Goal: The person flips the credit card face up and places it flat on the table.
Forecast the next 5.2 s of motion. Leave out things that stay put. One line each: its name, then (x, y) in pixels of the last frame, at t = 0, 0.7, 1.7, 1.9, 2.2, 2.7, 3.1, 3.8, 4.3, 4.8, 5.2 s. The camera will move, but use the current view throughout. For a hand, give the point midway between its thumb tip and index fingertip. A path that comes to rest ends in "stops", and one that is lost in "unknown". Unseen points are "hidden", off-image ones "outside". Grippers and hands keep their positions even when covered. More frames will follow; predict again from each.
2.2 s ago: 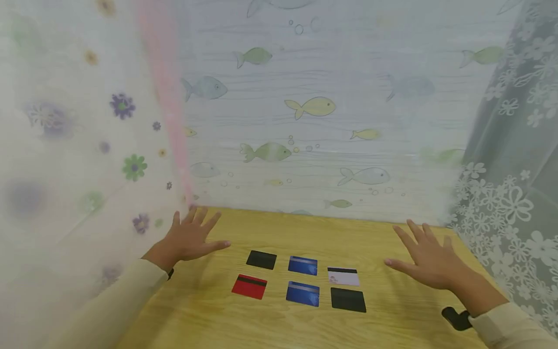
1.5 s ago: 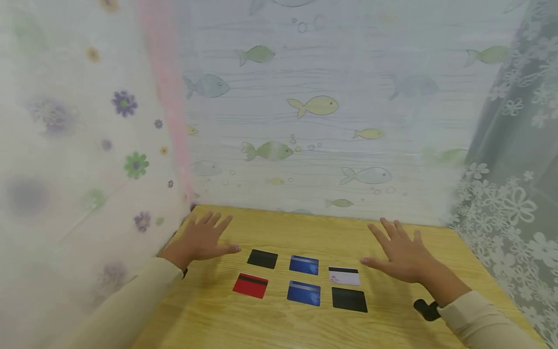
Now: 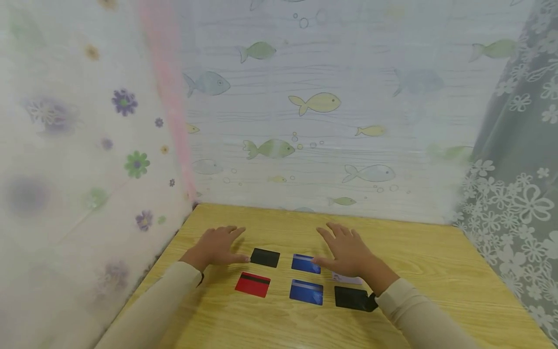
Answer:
black VIP card: (265, 258) (265, 258) (265, 258) (264, 258) (264, 258) (265, 257) (264, 258) (264, 252) (265, 247) (265, 243) (267, 239)
left hand: (245, 243) (250, 250) (252, 258) (251, 258) (251, 258) (252, 257) (252, 256) (254, 246) (259, 239) (260, 232) (259, 240)
right hand: (312, 243) (290, 254) (270, 262) (270, 262) (271, 262) (271, 262) (271, 261) (269, 259) (264, 254) (262, 245) (263, 243)

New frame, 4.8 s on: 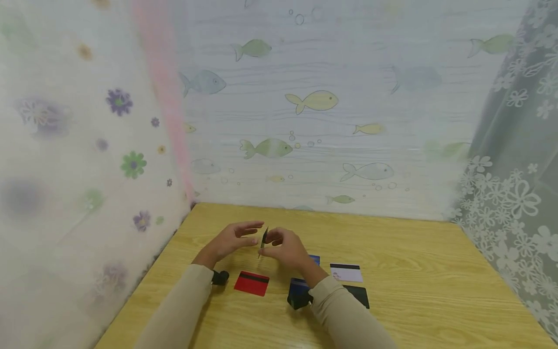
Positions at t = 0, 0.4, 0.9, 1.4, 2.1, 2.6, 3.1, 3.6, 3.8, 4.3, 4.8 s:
black VIP card: (263, 242) (265, 238) (266, 238) (264, 240) (261, 246) (262, 252) (263, 256) stops
left hand: (258, 231) (257, 239) (257, 244) (254, 243) (250, 246) (251, 251) (250, 255) stops
right hand: (260, 244) (261, 242) (260, 240) (262, 241) (265, 248) (268, 254) stops

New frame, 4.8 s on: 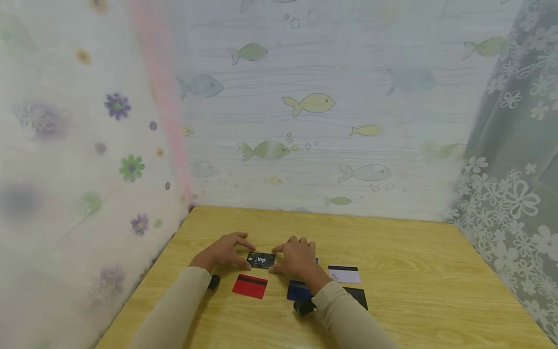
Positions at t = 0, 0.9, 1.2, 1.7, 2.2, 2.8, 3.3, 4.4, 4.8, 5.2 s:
blue credit card: (305, 255) (305, 255) (305, 255) (305, 255) (298, 243) stops
left hand: (250, 258) (272, 245) (280, 247) (287, 251) (290, 257) stops
right hand: (267, 260) (291, 249) (299, 250) (307, 255) (309, 260) stops

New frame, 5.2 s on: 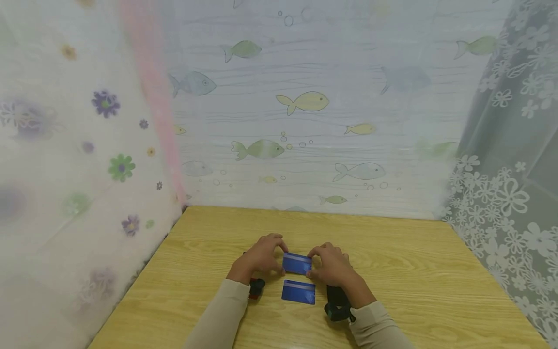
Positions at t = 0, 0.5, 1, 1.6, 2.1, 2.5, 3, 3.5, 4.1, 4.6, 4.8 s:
blue credit card: (297, 264) (300, 261) (301, 257) (298, 248) (297, 246) (296, 245) (293, 246) (295, 251) (296, 255) (297, 258) (297, 261)
left hand: (284, 263) (288, 260) (289, 255) (286, 251) (286, 253) (289, 259) (288, 259) (286, 258) (285, 258) (286, 260) (286, 263)
right hand: (304, 266) (299, 263) (298, 261) (293, 254) (291, 245) (288, 246) (288, 247) (294, 250) (302, 255) (304, 260) (304, 263)

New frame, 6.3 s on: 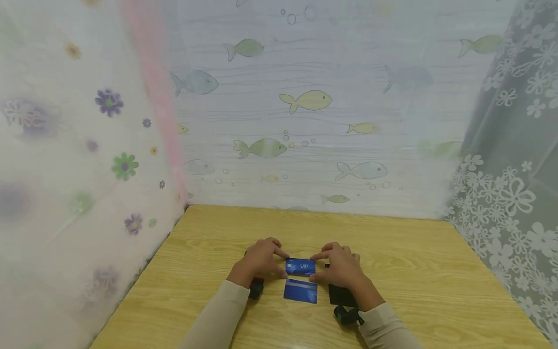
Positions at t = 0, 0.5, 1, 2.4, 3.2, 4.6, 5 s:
white card with black stripe: (328, 267) (328, 267) (328, 267) (328, 267) (352, 272) (349, 269) (348, 267)
left hand: (286, 266) (286, 267) (292, 260) (328, 262) (330, 272) stops
right hand: (307, 268) (308, 268) (313, 261) (350, 261) (349, 271) stops

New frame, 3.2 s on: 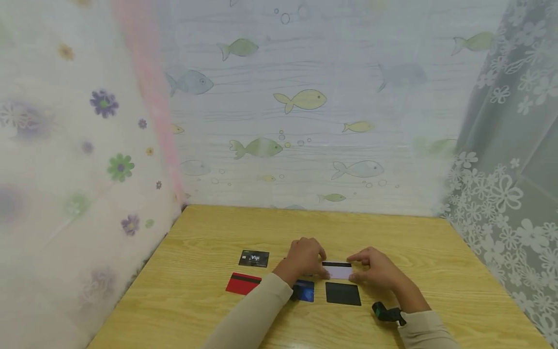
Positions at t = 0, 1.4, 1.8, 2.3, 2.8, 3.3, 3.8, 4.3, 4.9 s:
white card with black stripe: (337, 270) (337, 269) (336, 268) (334, 269) (335, 269) (336, 268) (338, 263) (338, 257) (334, 252)
left hand: (326, 270) (326, 270) (326, 269) (326, 272) (324, 271) (325, 269) (329, 262) (331, 252) (334, 246)
right hand: (345, 269) (344, 271) (344, 271) (344, 270) (345, 270) (345, 269) (342, 268) (340, 265) (333, 257)

